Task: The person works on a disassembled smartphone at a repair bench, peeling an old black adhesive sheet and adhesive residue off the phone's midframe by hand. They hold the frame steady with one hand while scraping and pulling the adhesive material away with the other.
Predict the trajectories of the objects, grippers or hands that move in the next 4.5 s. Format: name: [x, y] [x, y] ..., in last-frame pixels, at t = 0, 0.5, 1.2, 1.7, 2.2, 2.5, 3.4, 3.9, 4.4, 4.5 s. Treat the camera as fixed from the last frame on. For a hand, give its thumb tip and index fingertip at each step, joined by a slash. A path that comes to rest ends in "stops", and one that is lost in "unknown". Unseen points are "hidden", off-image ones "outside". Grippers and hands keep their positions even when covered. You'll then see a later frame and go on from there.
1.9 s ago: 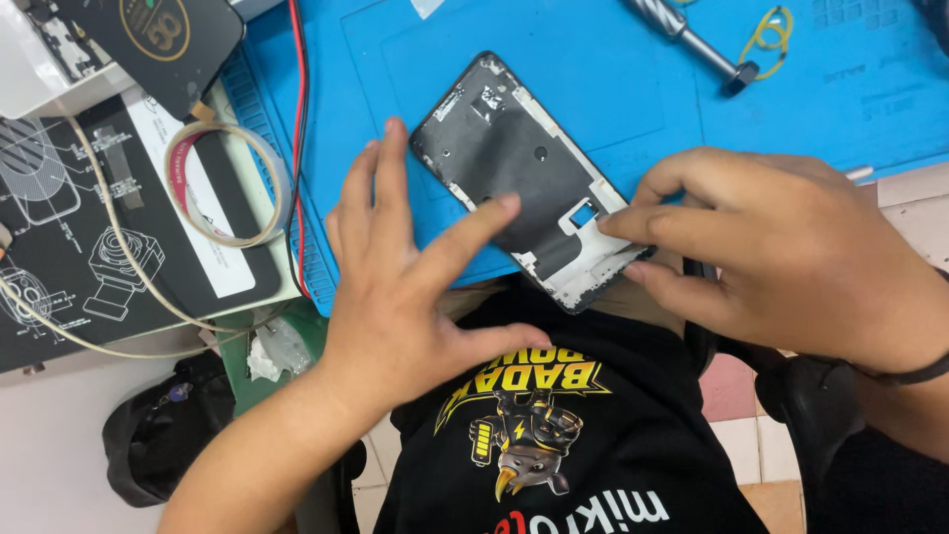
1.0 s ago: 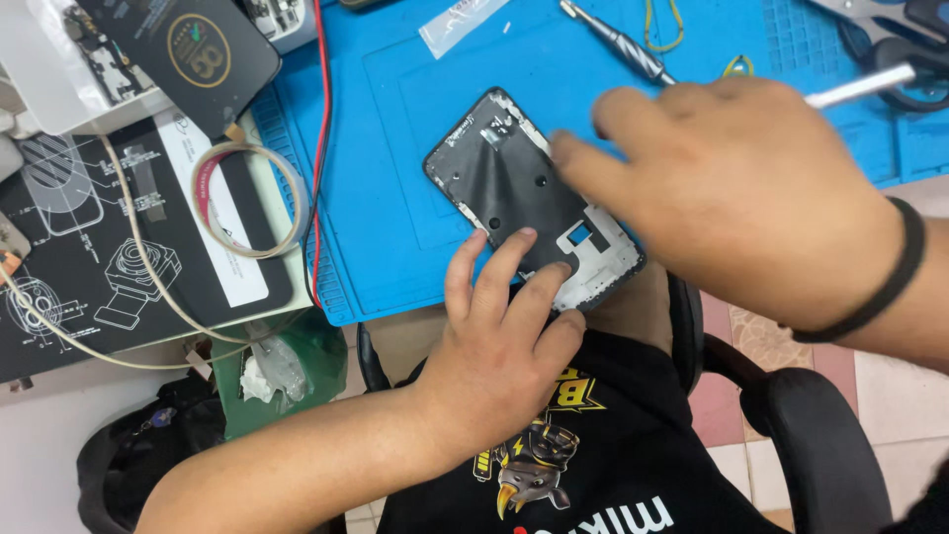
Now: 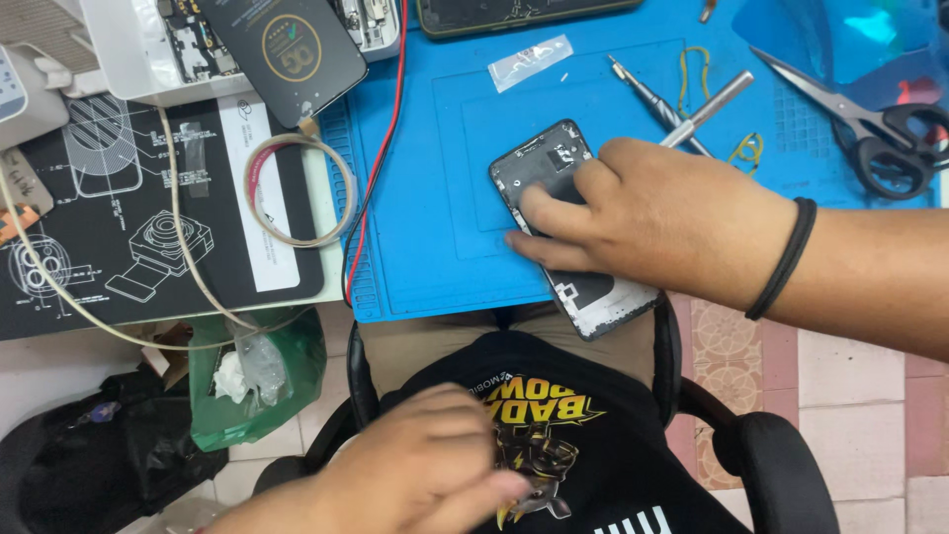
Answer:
black and silver phone midframe: [571, 237] [582, 217] [562, 218] [569, 190] [571, 187] [571, 185] [575, 183] stops
silver craft knife: [700, 116] [789, 89] [744, 169] [654, 230] [640, 249] [639, 250] [645, 237] [641, 238] [646, 217] [642, 231]
left hand: [509, 480]/[453, 469] [295, 379]/[267, 357] [491, 380]/[475, 268] [498, 295]/[419, 132] [498, 295]/[394, 128] [498, 293]/[392, 125] [495, 293]/[394, 128] [495, 293]/[383, 126] stops
right hand: [602, 228]/[503, 236] [630, 254]/[613, 161] [587, 244]/[551, 179] [507, 205]/[523, 206] [497, 207]/[515, 217] stops

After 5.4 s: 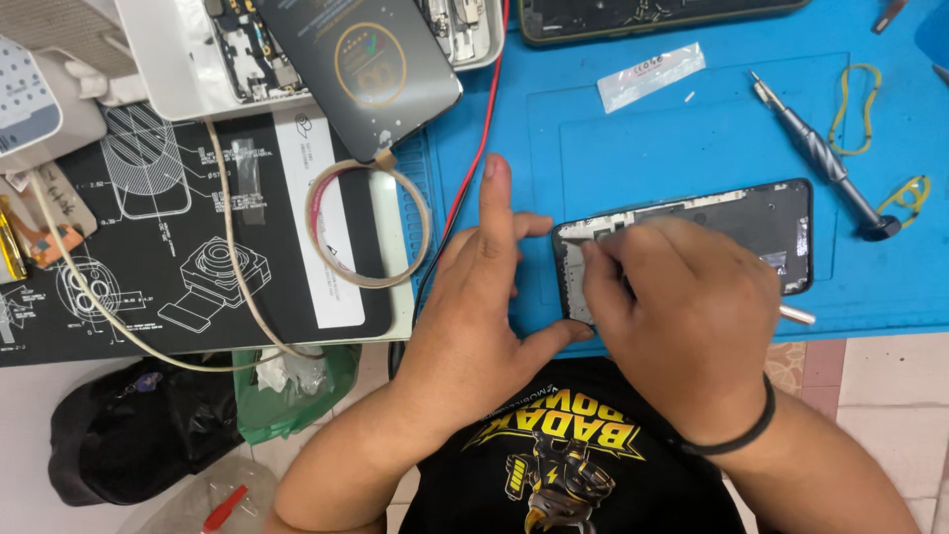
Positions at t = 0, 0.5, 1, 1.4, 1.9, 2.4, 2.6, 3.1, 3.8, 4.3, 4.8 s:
silver craft knife: [792, 313] [775, 308] [786, 306] [781, 316] [788, 317] [764, 328] [768, 343] [770, 315] [774, 312] [635, 257] [633, 253]
left hand: [579, 336]/[481, 160] [580, 336]/[480, 157] [579, 335]/[488, 160] [581, 334]/[494, 159] [581, 332]/[497, 157] [570, 322]/[507, 166] [570, 325]/[511, 170] [585, 335]/[497, 162] [574, 336]/[543, 221] [578, 301]/[560, 230] [547, 243]/[548, 234]
right hand: [591, 246]/[625, 271] [585, 244]/[616, 267] [580, 260]/[609, 280] [584, 260]/[614, 276] [581, 268]/[612, 285] [571, 276]/[605, 302] [575, 279]/[603, 297] [582, 239]/[613, 264] [581, 242]/[616, 267] [587, 237]/[613, 244] [590, 237]/[618, 246]

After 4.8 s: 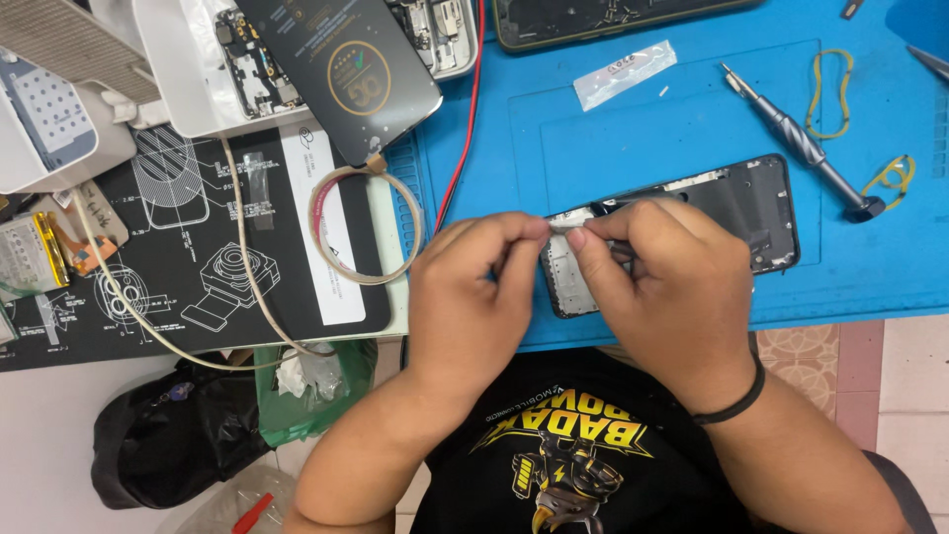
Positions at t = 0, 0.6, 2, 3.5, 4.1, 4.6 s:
black and silver phone midframe: [679, 215] [679, 215] [699, 215] [698, 214] [691, 216] [690, 220]
silver craft knife: [617, 245] [719, 321] [789, 285] [803, 300] [799, 316] [790, 325]
left hand: [533, 238]/[533, 230] [514, 387]/[493, 336] [590, 318]/[470, 131] [588, 321]/[503, 144] [587, 324]/[512, 162] [583, 321]/[524, 172]
right hand: [575, 232]/[602, 239] [553, 341]/[568, 326] [597, 220]/[621, 232] [590, 247]/[623, 267] [589, 254]/[623, 277] [598, 266]/[624, 282]

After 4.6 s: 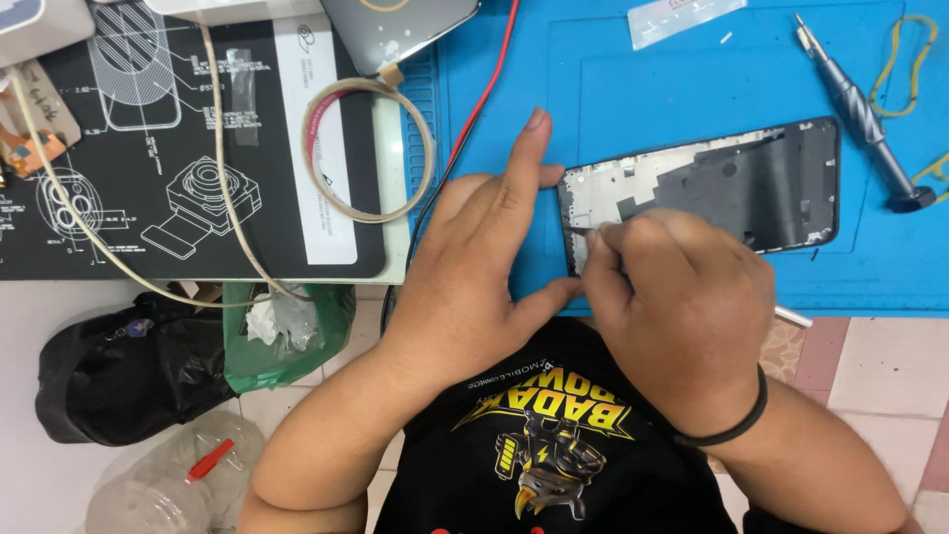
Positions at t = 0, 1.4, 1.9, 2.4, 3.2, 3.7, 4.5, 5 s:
silver craft knife: [787, 314] [820, 312] [818, 295] [703, 283] hidden hidden [654, 256] [670, 271]
left hand: [573, 291]/[536, 116] [569, 294]/[548, 138] [573, 299]/[589, 223] [544, 302]/[578, 275] [502, 404]/[494, 389] [286, 314]/[266, 315] [476, 452]/[483, 387] [601, 315]/[545, 146]
right hand: [596, 235]/[622, 255] [600, 275]/[627, 290] [604, 282]/[629, 284] [655, 269]/[684, 271] [790, 233]/[814, 242] unknown

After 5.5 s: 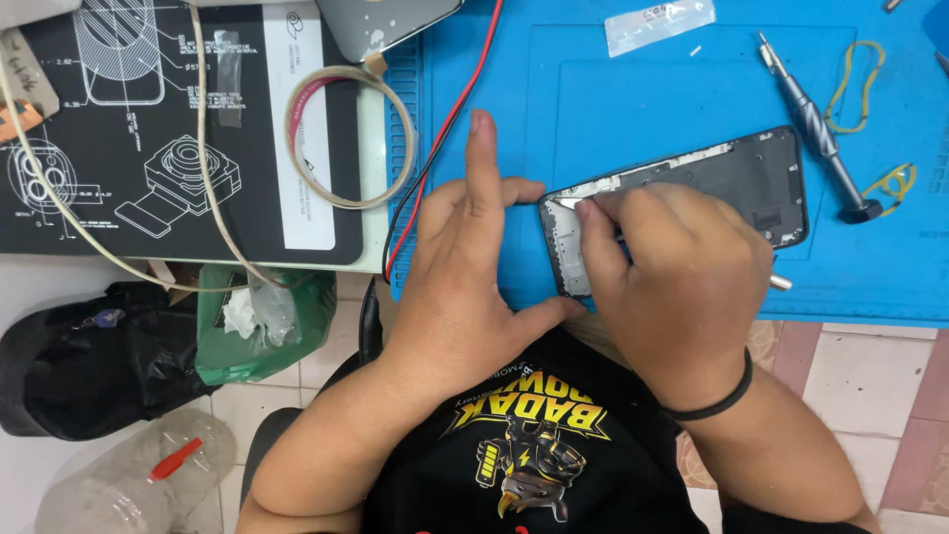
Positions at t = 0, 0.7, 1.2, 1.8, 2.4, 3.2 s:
left hand: [571, 314]/[475, 116] [565, 318]/[529, 194] [562, 313]/[530, 201] [562, 316]/[529, 191] [564, 314]/[550, 202] [539, 253]/[510, 176]

